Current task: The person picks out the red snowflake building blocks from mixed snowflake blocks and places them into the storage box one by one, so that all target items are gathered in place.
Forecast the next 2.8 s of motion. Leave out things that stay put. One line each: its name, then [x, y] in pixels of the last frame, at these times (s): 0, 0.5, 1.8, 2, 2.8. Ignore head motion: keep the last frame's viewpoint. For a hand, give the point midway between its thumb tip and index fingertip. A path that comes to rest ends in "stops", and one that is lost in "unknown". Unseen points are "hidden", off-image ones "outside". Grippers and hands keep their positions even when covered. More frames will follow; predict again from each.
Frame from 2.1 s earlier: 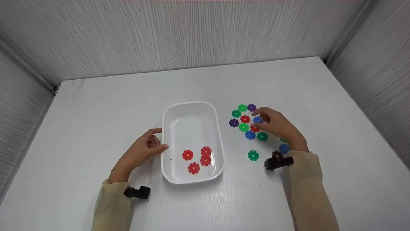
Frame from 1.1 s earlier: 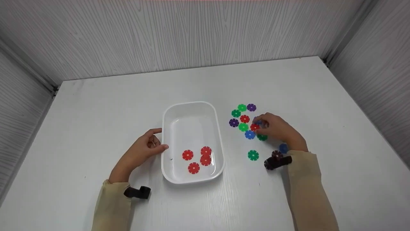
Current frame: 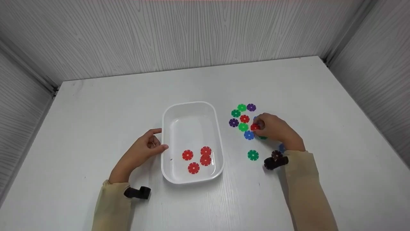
red snowflake block: [255, 128] [253, 121] [202, 135] [199, 136] [196, 144]
right hand: [251, 126] [249, 120] [199, 134] [197, 137] [192, 137]

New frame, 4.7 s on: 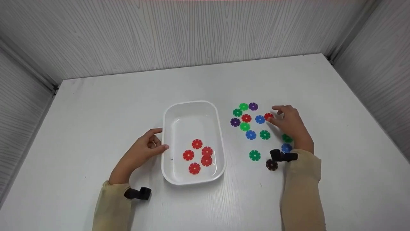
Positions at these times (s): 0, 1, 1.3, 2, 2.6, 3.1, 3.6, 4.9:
red snowflake block: [268, 117] [269, 117] [269, 118] [256, 109] [231, 114] [212, 125] [195, 139] [179, 168]
right hand: [267, 111] [266, 115] [266, 115] [253, 106] [228, 112] [209, 123] [192, 139] [174, 158]

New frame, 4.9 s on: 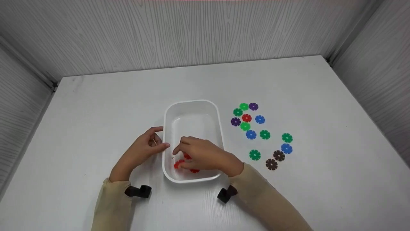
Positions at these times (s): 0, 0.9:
right hand: [175, 157] [214, 108]

